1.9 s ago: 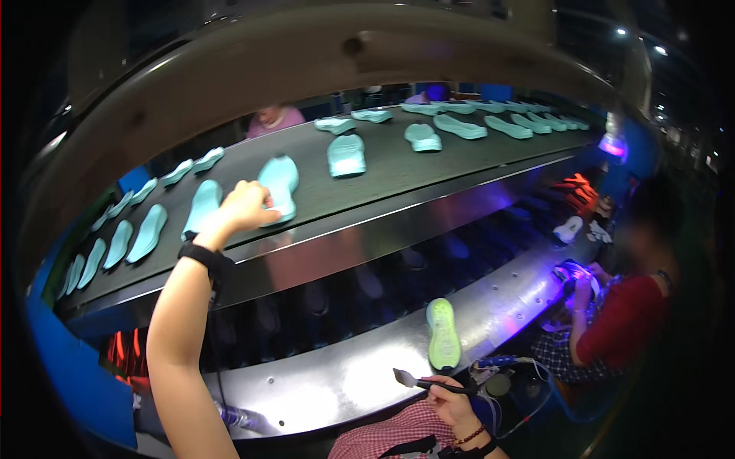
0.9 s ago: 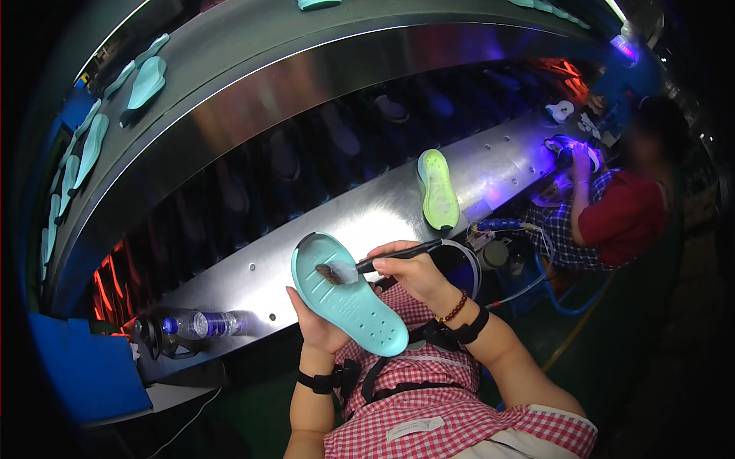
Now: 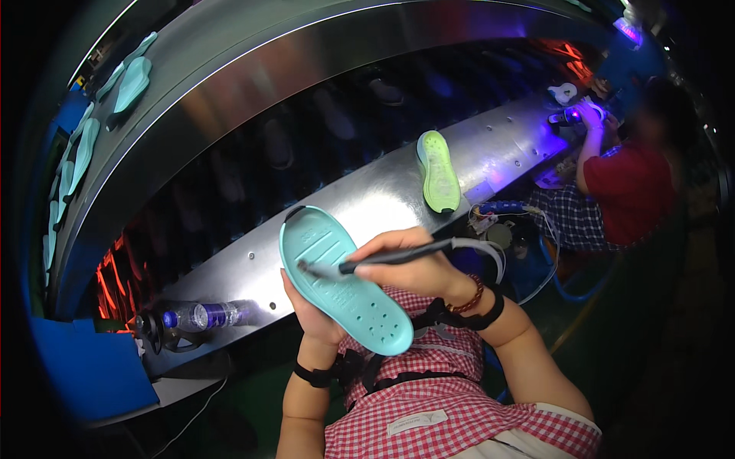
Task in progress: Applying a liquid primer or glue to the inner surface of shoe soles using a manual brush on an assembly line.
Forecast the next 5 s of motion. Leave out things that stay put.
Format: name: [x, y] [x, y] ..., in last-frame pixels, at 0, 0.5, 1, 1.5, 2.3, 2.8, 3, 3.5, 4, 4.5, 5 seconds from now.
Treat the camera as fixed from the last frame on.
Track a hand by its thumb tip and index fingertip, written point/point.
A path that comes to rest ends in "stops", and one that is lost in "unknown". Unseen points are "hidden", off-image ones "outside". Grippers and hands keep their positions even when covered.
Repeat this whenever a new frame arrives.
black-handled glue brush with tube: [367, 263] [392, 302] [399, 319] [387, 285] [412, 310] [416, 280] [428, 308] [374, 283] [387, 325] [397, 284] [376, 284]
turquoise shoe sole: [342, 282] [293, 276] [270, 277] [272, 256] [381, 266] [352, 279] [325, 273] [323, 276] [295, 276] [273, 267] [298, 222]
left hand: [279, 272]/[322, 243] [229, 292]/[278, 237] [205, 304]/[245, 233] [209, 283]/[254, 220] [327, 286]/[358, 264] [273, 296]/[310, 284] [220, 288]/[283, 275] [255, 275]/[299, 236] [223, 289]/[275, 232] [200, 293]/[249, 224] [252, 282]/[290, 231]
right hand: [365, 273]/[357, 258] [384, 318]/[371, 306] [397, 336]/[381, 323] [387, 300]/[374, 286] [417, 322]/[399, 318] [425, 295]/[406, 284] [428, 323]/[417, 314] [363, 293]/[353, 278] [374, 335]/[360, 326] [395, 302]/[381, 287] [374, 290]/[362, 278]

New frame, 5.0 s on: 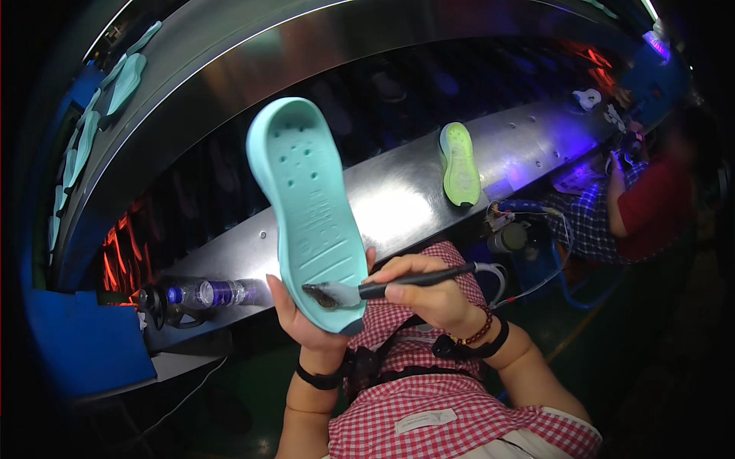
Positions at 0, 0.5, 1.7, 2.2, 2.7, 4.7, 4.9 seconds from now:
black-handled glue brush with tube: [388, 287] [393, 276] [426, 292] [413, 286] [405, 269] [389, 281] [383, 285]
turquoise shoe sole: [310, 216] [302, 198] [381, 263] [372, 237] [366, 227] [365, 209] [366, 206]
left hand: [258, 278]/[300, 225] [257, 268]/[299, 216] [333, 267]/[357, 263] [321, 259]/[346, 246] [320, 253]/[344, 237] [319, 239]/[351, 225] [313, 243]/[348, 225]
right hand: [386, 293]/[374, 279] [389, 295]/[374, 276] [450, 297]/[427, 299] [422, 299]/[398, 284] [396, 274]/[389, 261] [410, 295]/[398, 286] [411, 307]/[395, 298]

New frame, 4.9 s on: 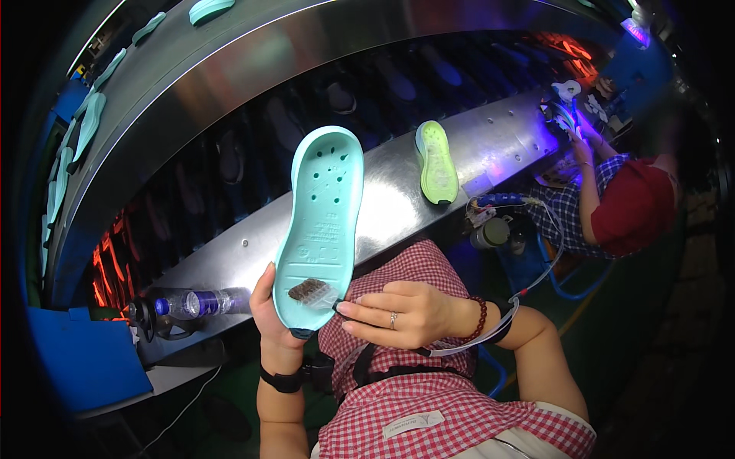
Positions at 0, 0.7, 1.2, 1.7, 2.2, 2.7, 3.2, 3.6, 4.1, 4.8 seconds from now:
black-handled glue brush with tube: [342, 306] [378, 262] [354, 243] [452, 199] [436, 213] [438, 204] [438, 213] [424, 197] [386, 217] [391, 286]
turquoise shoe sole: [319, 229] [328, 232] [321, 240] [273, 199] [147, 59] [135, 71] stops
turquoise shoe sole: [211, 10] [211, 10] [211, 10] [211, 10] [211, 10] [211, 10] [186, 18] [185, 81] [333, 248] [318, 248]
left hand: [274, 264]/[307, 244] [280, 263]/[317, 243] [287, 263]/[315, 243] [212, 254]/[254, 219] [150, 53]/[167, 51] [234, 28]/[204, 5] [208, 41]/[185, 33] [158, 149]/[170, 125] [273, 242]/[325, 217] [265, 243]/[311, 218]
right hand: [372, 327]/[354, 319] [379, 271]/[366, 254] [353, 256]/[347, 234] [484, 194]/[457, 190] [464, 201]/[442, 203] [447, 211]/[439, 194] [448, 220]/[441, 204] [433, 198]/[424, 188] [387, 218]/[377, 208] [387, 295]/[373, 284]

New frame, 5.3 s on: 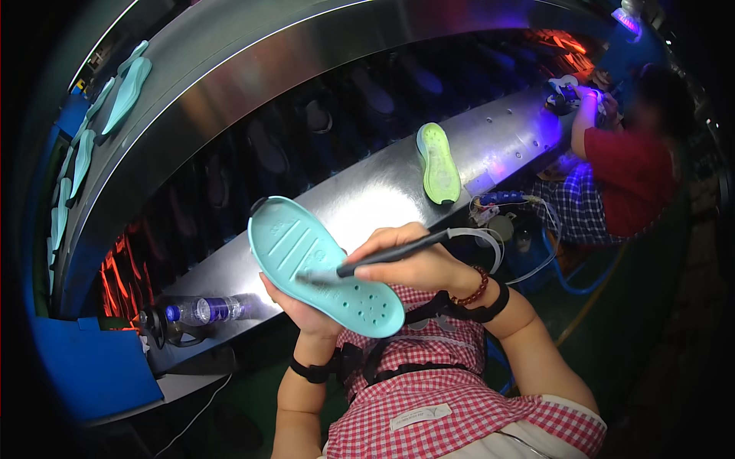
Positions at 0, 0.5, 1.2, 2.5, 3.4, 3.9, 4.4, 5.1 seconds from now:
black-handled glue brush with tube: [370, 262] [397, 301] [383, 274] [429, 275] [393, 321] [395, 280] [410, 299] [382, 303]
turquoise shoe sole: [322, 269] [266, 273] [262, 256] [347, 269] [310, 270] [299, 273] [272, 269] [278, 216]
left hand: [256, 278]/[294, 236] [210, 303]/[244, 234] [203, 285]/[241, 221] [280, 290]/[320, 277] [248, 269]/[287, 235] [225, 284]/[268, 230] [198, 294]/[239, 223] [243, 276]/[279, 225]
right hand: [364, 291]/[348, 277] [388, 314]/[371, 299] [384, 284]/[367, 272] [423, 287]/[405, 277] [387, 317]/[376, 308] [384, 308]/[371, 293] [405, 312]/[388, 300] [378, 314]/[361, 299]

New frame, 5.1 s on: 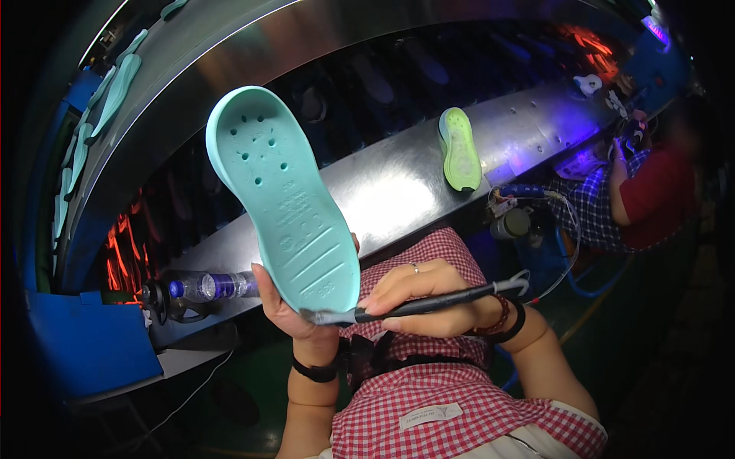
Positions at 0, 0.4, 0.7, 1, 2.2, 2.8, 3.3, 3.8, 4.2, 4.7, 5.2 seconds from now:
black-handled glue brush with tube: [396, 309] [392, 271] [389, 269] [388, 298] [409, 294] [440, 249] [416, 201] [396, 235] [381, 251] [415, 255] [446, 194]
turquoise shoe sole: [287, 204] [297, 202] [293, 205] [290, 195] [371, 250] [337, 243] [345, 233] [289, 204] [287, 203] [287, 203] [126, 50]
left hand: [246, 269]/[288, 214] [255, 270]/[285, 214] [248, 281]/[282, 220] [241, 271]/[278, 216] [314, 245]/[344, 234] [291, 245]/[321, 230] [305, 243]/[336, 230] [266, 228]/[282, 203] [269, 229]/[274, 203] [254, 238]/[264, 209] [98, 96]/[125, 66]
right hand: [390, 320]/[374, 304] [390, 287]/[377, 268] [386, 281]/[372, 265] [382, 314]/[368, 300] [413, 305]/[386, 302] [431, 269]/[409, 257] [397, 202]/[392, 186] [402, 255]/[394, 229] [355, 282]/[317, 280] [409, 233]/[380, 210] [434, 196]/[442, 158]

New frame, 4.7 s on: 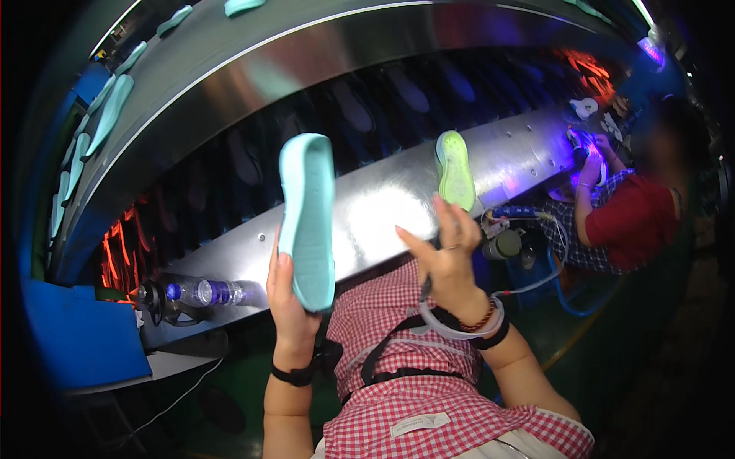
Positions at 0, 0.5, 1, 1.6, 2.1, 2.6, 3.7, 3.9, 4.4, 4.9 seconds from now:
black-handled glue brush with tube: [431, 275] [461, 218] [466, 207] [482, 212] [434, 228] [416, 227] [376, 240] [396, 289] [405, 266] [415, 302]
turquoise shoe sole: [308, 220] [146, 57] [152, 64] stops
turquoise shoe sole: [243, 5] [243, 5] [243, 5] [225, 35] [316, 248] [357, 271] [366, 266] [334, 259] [348, 265] [294, 257]
left hand: [280, 256]/[288, 227] [118, 103]/[147, 75] [211, 6]/outside [209, 34]/[199, 30] [306, 251]/[336, 225] [354, 290]/[370, 260] [315, 253]/[353, 231] [287, 249]/[326, 228] [291, 251]/[342, 227] [236, 268]/[282, 211]
right hand: [425, 254]/[400, 232] [450, 219]/[459, 184] [456, 210]/[468, 181] [471, 216]/[487, 187] [432, 246]/[410, 228] [409, 243]/[383, 215] [367, 250]/[359, 235] [393, 299]/[380, 286] [393, 286]/[378, 272] [414, 317]/[399, 307]

